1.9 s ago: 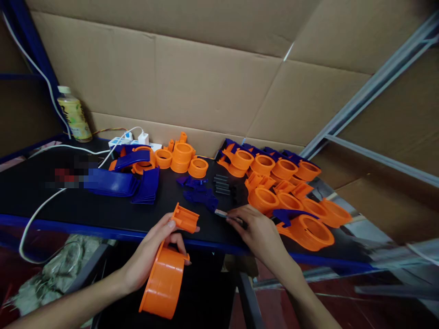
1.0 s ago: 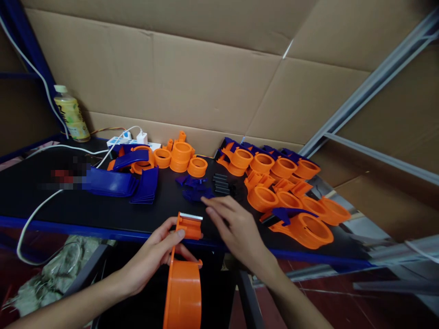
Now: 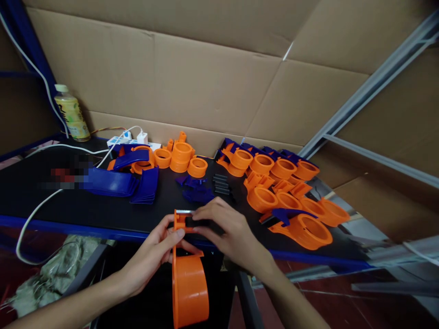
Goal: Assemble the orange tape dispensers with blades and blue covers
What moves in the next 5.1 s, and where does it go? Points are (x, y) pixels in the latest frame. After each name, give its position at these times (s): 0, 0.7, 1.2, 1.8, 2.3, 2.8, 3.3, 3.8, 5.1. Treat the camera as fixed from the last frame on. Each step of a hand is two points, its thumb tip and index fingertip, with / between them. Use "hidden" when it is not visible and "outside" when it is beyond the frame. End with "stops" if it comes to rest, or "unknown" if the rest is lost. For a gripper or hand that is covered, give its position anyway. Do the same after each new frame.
orange tape dispenser body: (187, 274) (170, 275) (163, 274) (158, 277) (160, 279) (161, 282) (169, 274) (167, 246) (162, 242)
serrated metal blade: (185, 212) (172, 211) (169, 210) (169, 209) (173, 211) (171, 215) (176, 210) (162, 198) hidden
small black roller: (195, 222) (172, 218) (169, 217) (170, 216) (174, 218) (170, 222) (177, 219) (168, 202) hidden
small blue side clip: hidden hidden hidden (191, 224) (186, 221) (181, 234) (189, 226) (173, 205) (139, 207)
left hand: (185, 227)/(189, 218) (175, 221)/(180, 220) (172, 216)/(181, 223) (170, 217)/(183, 230) (174, 219)/(175, 228) (176, 230)/(174, 226) (165, 225)/(180, 203) (143, 233)/(165, 195) (139, 198)/(164, 194)
right hand: (199, 225)/(193, 216) (205, 231)/(183, 220) (202, 195)/(199, 194) (190, 236)/(184, 212) (191, 233)/(185, 215) (190, 238)/(183, 223) (209, 231)/(195, 216) (178, 252)/(176, 243) (173, 168)/(169, 155)

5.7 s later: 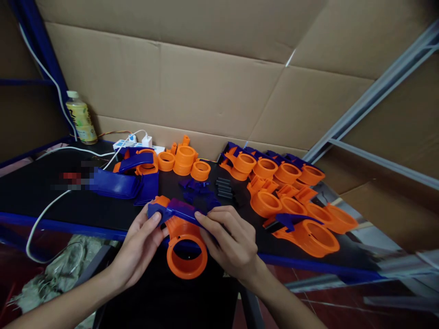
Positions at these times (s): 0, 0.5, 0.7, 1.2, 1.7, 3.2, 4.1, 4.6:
orange tape dispenser body: (182, 242) (180, 247) (178, 249) (176, 251) (176, 250) (230, 161) (219, 167) (221, 167)
small blue side clip: (155, 212) (153, 219) (154, 225) (162, 271) (162, 271) hidden hidden hidden
curved blue cover: (184, 212) (181, 219) (184, 229) (197, 260) (196, 261) (221, 141) (214, 156) (217, 157)
left hand: (162, 209)/(166, 198) (165, 217)/(164, 203) (165, 224)/(161, 201) (180, 281)/(181, 225) (181, 284)/(182, 225) (174, 226)/(186, 214) (187, 239)/(201, 247) (189, 243)/(202, 251)
right hand: (204, 222)/(195, 217) (204, 230)/(195, 223) (192, 255)/(192, 230) (195, 238)/(196, 237) (195, 238)/(199, 235) (221, 155)/(230, 144) (215, 167)/(221, 163) (208, 167)/(211, 164)

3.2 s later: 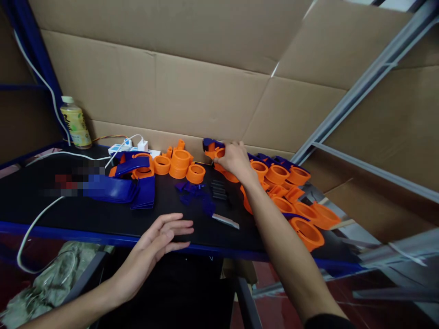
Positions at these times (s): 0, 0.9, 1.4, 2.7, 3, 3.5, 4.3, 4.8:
orange tape dispenser body: (223, 164) (213, 170) stops
orange tape dispenser body: (195, 173) (195, 173) (195, 173) (165, 239) (158, 250) (162, 253) (162, 265) (163, 266)
serrated metal blade: hidden hidden hidden hidden hidden (218, 217) (188, 214) (185, 216)
curved blue cover: (215, 145) (209, 160) stops
left hand: (172, 226)/(183, 215) (184, 239)/(198, 246) (187, 243)/(199, 250) (157, 210)/(171, 202) (162, 208)/(176, 212) (169, 213)/(177, 208) (179, 225)/(183, 220) (181, 227)/(184, 218)
right hand: (216, 158)/(224, 148) (210, 170)/(216, 166) (203, 170)/(206, 167) (196, 252)/(193, 221) (227, 220)/(221, 212) (229, 219)/(225, 222) (197, 218)/(193, 217) (192, 220)/(186, 218)

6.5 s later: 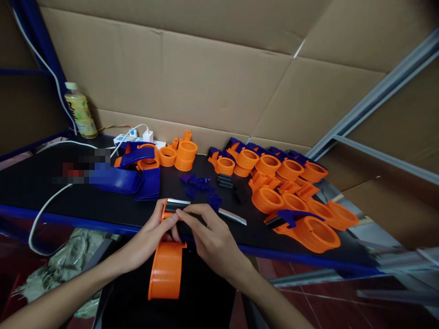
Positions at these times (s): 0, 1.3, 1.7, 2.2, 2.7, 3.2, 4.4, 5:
orange tape dispenser body: (167, 256) (159, 255) (160, 252) (160, 252) (155, 252) (149, 253) (163, 263) (169, 264)
serrated metal blade: (178, 201) (171, 198) (168, 196) (167, 195) (164, 194) (168, 194) (172, 203) (173, 206)
small black roller: (176, 207) (170, 206) (168, 202) (167, 202) (165, 200) (169, 201) (171, 209) (173, 213)
small blue side clip: hidden (187, 211) (187, 208) (191, 203) (189, 206) (187, 211) (183, 215) (183, 222)
left hand: (178, 213)/(178, 204) (173, 208)/(174, 203) (173, 205)/(174, 200) (172, 204)/(174, 199) (168, 202)/(174, 203) (167, 199)/(174, 221) (179, 215)/(180, 210) (182, 218)/(183, 211)
right hand: (195, 225)/(177, 215) (192, 212)/(185, 207) (191, 208)/(189, 207) (188, 207)/(186, 195) (184, 215)/(183, 193) (185, 222)/(181, 196) (189, 224)/(183, 204) (193, 225)/(184, 212)

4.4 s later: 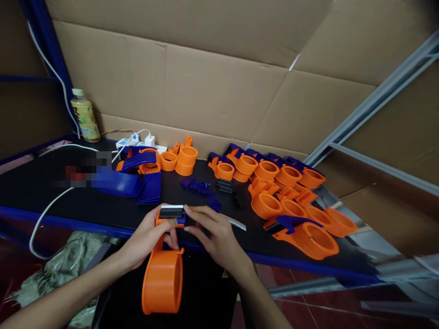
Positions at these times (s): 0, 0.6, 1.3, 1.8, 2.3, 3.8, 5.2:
orange tape dispenser body: (163, 267) (169, 268) (186, 258) (187, 245) (158, 256) (184, 244) (182, 246)
serrated metal blade: (172, 207) (173, 210) (168, 206) hidden hidden hidden (155, 214)
small blue side clip: (183, 218) (183, 226) (184, 215) hidden hidden (147, 213) (156, 231)
curved blue cover: hidden hidden hidden hidden (152, 185) (177, 189) (198, 241)
left hand: (179, 219)/(180, 214) (182, 221)/(183, 215) (173, 229)/(176, 200) (149, 209)/(174, 194) (151, 208)/(172, 203) (158, 207)/(172, 200) (172, 235)/(171, 205)
right hand: (189, 228)/(183, 208) (193, 229)/(184, 215) (188, 287)/(185, 243) (193, 235)/(190, 235) (159, 192)/(161, 180) (206, 191)/(201, 187) (197, 218)/(191, 212)

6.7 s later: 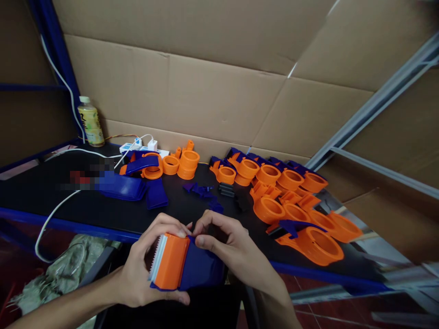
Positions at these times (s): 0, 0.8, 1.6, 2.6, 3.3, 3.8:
orange tape dispenser body: (175, 261) (181, 237) (224, 160) (223, 163) (227, 163) (227, 163)
serrated metal blade: (157, 258) (142, 216) hidden hidden hidden hidden
small blue side clip: (162, 288) (146, 231) hidden hidden hidden hidden
curved blue cover: (202, 265) (181, 223) (222, 146) (221, 151) stops
left hand: (186, 299)/(183, 236) (167, 224)/(161, 202) (175, 221)/(185, 208) (189, 239)/(200, 236) (191, 243)/(203, 241) (191, 242)/(202, 243)
right hand: (193, 238)/(196, 237) (181, 262)/(182, 218) (222, 158)/(228, 148) (220, 164)/(228, 150) (196, 159)/(196, 147) (185, 159)/(191, 143)

